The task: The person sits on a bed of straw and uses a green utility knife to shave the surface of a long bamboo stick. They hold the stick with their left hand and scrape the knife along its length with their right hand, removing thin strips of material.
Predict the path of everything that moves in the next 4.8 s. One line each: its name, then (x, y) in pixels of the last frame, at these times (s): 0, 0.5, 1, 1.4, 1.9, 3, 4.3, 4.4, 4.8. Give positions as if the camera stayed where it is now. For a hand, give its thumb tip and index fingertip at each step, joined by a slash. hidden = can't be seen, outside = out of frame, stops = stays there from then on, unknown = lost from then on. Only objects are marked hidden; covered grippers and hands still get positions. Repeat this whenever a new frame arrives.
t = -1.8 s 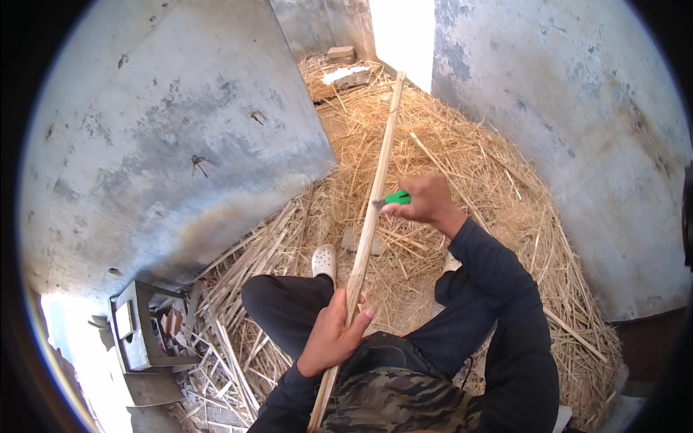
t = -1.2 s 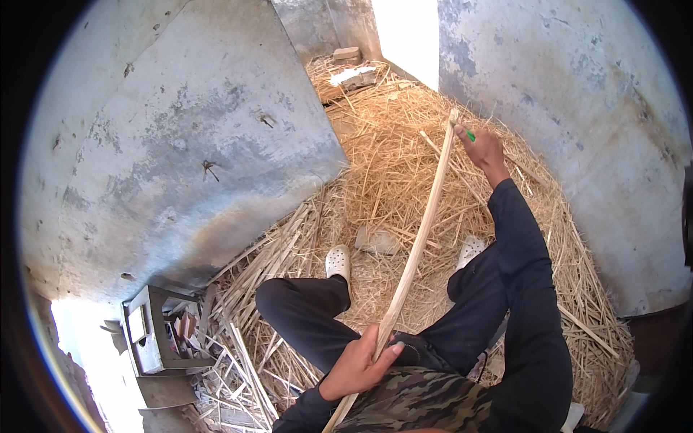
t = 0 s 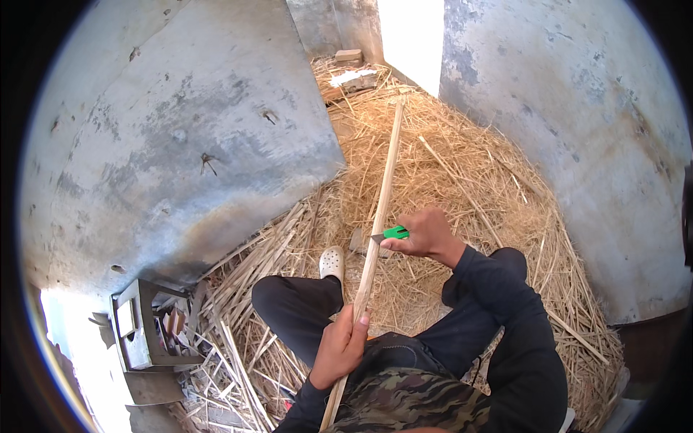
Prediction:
long bamboo stick: (374, 249) (382, 246) (396, 244) (413, 255) (374, 276) (381, 224) (386, 227) (387, 217) (406, 235)
green utility knife: (395, 233) (424, 162) (436, 157) (461, 140) (498, 174) (405, 202) (418, 200) (404, 216) (434, 149)
left hand: (366, 317)/(364, 321) (372, 320)/(371, 321) (379, 322)/(380, 319) (391, 338)/(386, 333) (367, 349)/(368, 347) (380, 291)/(374, 264) (376, 276)/(379, 258) (373, 270)/(375, 252) (388, 291)/(387, 267)
right hand: (382, 245)/(413, 232) (407, 167)/(431, 177) (417, 165)/(440, 176) (446, 136)/(464, 157) (489, 166)/(502, 181) (391, 221)/(419, 205) (407, 205)/(428, 203) (393, 224)/(420, 213) (412, 165)/(429, 172)

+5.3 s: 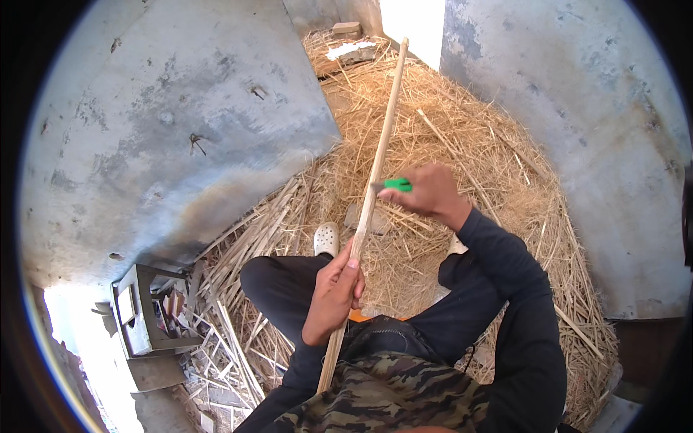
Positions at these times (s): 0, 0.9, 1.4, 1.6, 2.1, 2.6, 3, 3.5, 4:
long bamboo stick: (370, 197) (389, 218) (444, 277) (368, 238) (374, 211) (374, 211) (403, 243) (375, 215) (377, 220)
green utility knife: (397, 185) (436, 126) (423, 148) (417, 158) (401, 184) (408, 157) (468, 112) (446, 154) (401, 194)
left hand: (357, 261)/(358, 237) (372, 289)/(370, 259) (382, 352)/(389, 325) (354, 301)/(355, 279) (361, 275)/(357, 247) (366, 278)/(362, 249) (382, 317)/(381, 288) (355, 280)/(358, 254) (362, 283)/(359, 254)
right hand: (381, 199)/(414, 191) (418, 133)/(437, 142) (502, 119)/(506, 146) (479, 129)/(492, 154) (383, 199)/(413, 186) (392, 169)/(423, 164) (458, 106)/(472, 127) (431, 155)/(455, 169) (388, 201)/(423, 194)

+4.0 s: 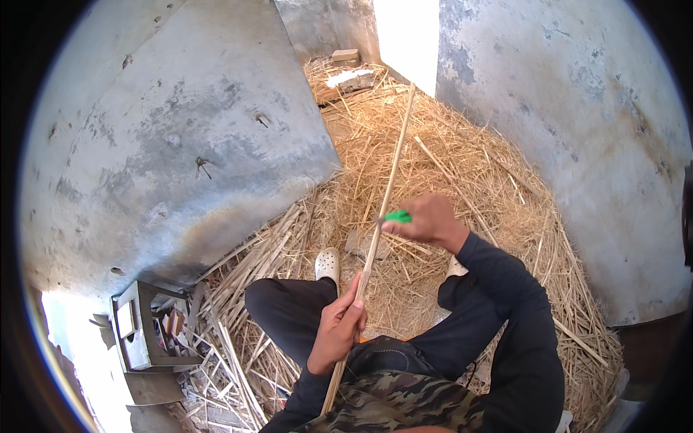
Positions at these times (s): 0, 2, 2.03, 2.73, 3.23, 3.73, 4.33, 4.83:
long bamboo stick: (375, 242) (364, 239) (364, 239) (371, 243) (372, 242) (408, 276) (378, 248) (372, 247)
green utility knife: (397, 218) (415, 196) (409, 204) (401, 197) (403, 192) (478, 134) (460, 164) (401, 202)
left hand: (362, 301)/(358, 275) (345, 303)/(351, 277) (345, 302)/(351, 276) (354, 303)/(354, 276) (354, 307)/(355, 279) (376, 344)/(380, 315) (359, 314)/(359, 287) (357, 301)/(355, 274)
right hand: (385, 224)/(419, 218) (397, 218)/(425, 208) (393, 224)/(421, 213) (384, 210)/(416, 210) (388, 201)/(421, 193) (457, 129)/(474, 149) (444, 160)/(466, 180) (382, 218)/(412, 214)

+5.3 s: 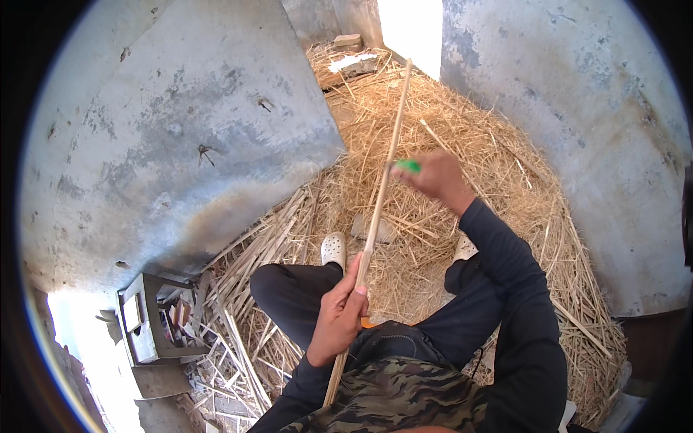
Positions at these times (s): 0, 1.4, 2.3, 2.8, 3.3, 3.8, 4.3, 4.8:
long bamboo stick: (375, 223) (408, 268) (366, 229) (368, 229) (384, 241) (376, 238) (379, 241) (388, 250)
green utility knife: (408, 166) (470, 125) (403, 201) (392, 227) (418, 173) (403, 194) (410, 184) (432, 158)
left hand: (369, 289)/(364, 258) (382, 344)/(380, 312) (354, 290)/(362, 268) (351, 270)/(374, 264) (368, 281)/(390, 277) (359, 280)/(381, 273) (361, 287)/(383, 279) (367, 297)/(389, 292)
right hand: (397, 168)/(424, 173) (462, 120)/(478, 137) (402, 212)/(424, 208) (379, 242)/(399, 227) (405, 178)/(427, 186) (391, 193)/(413, 195) (398, 187)/(421, 194) (414, 157)/(429, 170)

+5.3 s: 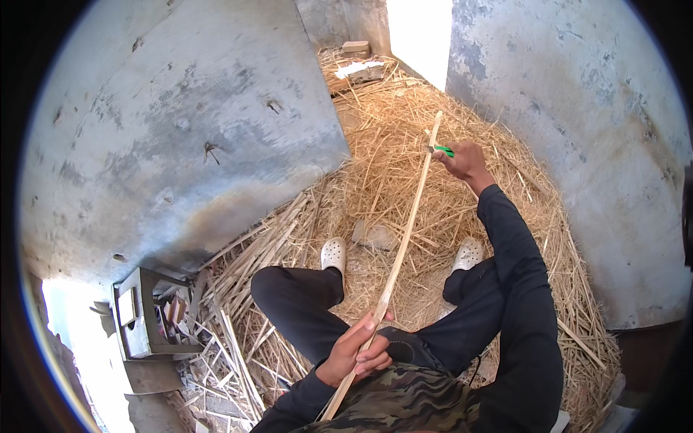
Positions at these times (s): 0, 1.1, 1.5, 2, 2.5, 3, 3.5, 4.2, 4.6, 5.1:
long bamboo stick: (397, 264) (403, 239) (415, 250) (428, 267) (385, 235) (385, 221) (393, 231) (386, 240) (397, 247) (387, 236)
green utility knife: (444, 150) (438, 178) (460, 156) (488, 140) (478, 164) (407, 213) (424, 174) (415, 183) (443, 144) (451, 171)
left hand: (371, 321)/(392, 319) (377, 308)/(395, 300) (395, 326)/(404, 315) (395, 366)/(402, 354) (379, 292)/(379, 284) (377, 269)/(389, 262) (379, 283)/(391, 278) (373, 289)/(388, 286) (380, 315)/(392, 313) (372, 286)/(385, 284)
right hand: (434, 154)/(451, 158) (429, 185)/(448, 188) (442, 161)/(459, 177) (477, 140)/(484, 153) (462, 164)/(475, 179) (396, 223)/(427, 211) (405, 188)/(432, 192) (401, 191)/(426, 189) (439, 139)/(455, 153) (435, 174)/(454, 186)

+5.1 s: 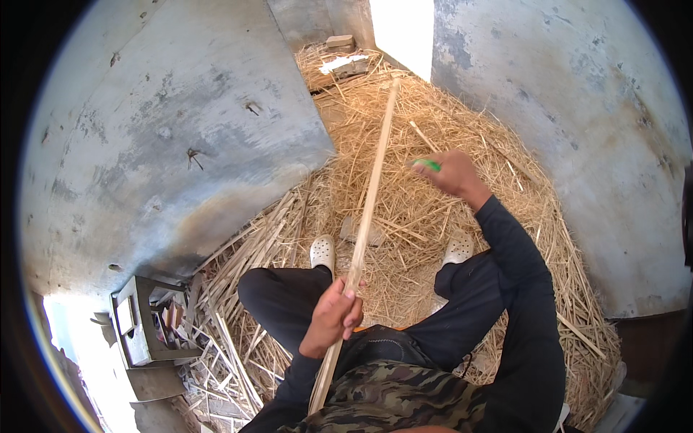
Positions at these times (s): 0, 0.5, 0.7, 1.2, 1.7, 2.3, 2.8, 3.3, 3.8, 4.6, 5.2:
long bamboo stick: (363, 236) (366, 222) (377, 231) (370, 227) (364, 224) (395, 242) (413, 271) (340, 238) (318, 223) (284, 239) (264, 219)
green utility knife: (430, 165) (388, 207) (414, 158) (407, 149) (397, 183) (452, 126) (471, 136) (488, 146) hidden hidden hidden
left hand: (350, 289)/(363, 285) (352, 270)/(372, 266) (358, 276)/(378, 274) (367, 285)/(375, 281) (358, 282)/(363, 278) (374, 315)/(379, 306) (360, 369)/(366, 363) (335, 292)/(337, 287) (310, 269)/(307, 261) (269, 255)/(267, 245) (246, 224)/(241, 221)
right hand: (413, 168)/(434, 179) (379, 201)/(408, 198) (394, 165)/(414, 174) (396, 147)/(417, 154) (382, 194)/(414, 184) (435, 119)/(452, 137) (491, 136)/(498, 156) (480, 143)/(489, 157) (466, 317)/(470, 318) (463, 339)/(472, 339) (481, 337)/(489, 336)

